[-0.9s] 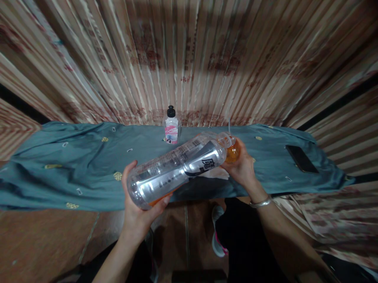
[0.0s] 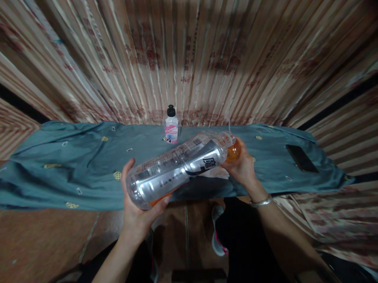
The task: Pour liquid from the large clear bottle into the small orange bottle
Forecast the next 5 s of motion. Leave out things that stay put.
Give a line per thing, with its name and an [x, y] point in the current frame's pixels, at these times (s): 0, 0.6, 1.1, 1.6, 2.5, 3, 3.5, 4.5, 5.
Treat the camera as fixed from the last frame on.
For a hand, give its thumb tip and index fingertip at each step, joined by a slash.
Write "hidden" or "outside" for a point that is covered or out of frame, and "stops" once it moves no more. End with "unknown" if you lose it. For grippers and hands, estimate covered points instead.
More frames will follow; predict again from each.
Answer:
large clear bottle with silver label: [177, 169] [180, 168] [182, 167] [182, 164] [177, 165] [172, 167] stops
left hand: [171, 194]/[132, 161] [172, 195]/[136, 161] [174, 190]/[139, 159] [176, 188]/[140, 157] [169, 188]/[133, 156] [164, 189]/[128, 158] [163, 190]/[128, 159] [162, 190]/[134, 164] unknown

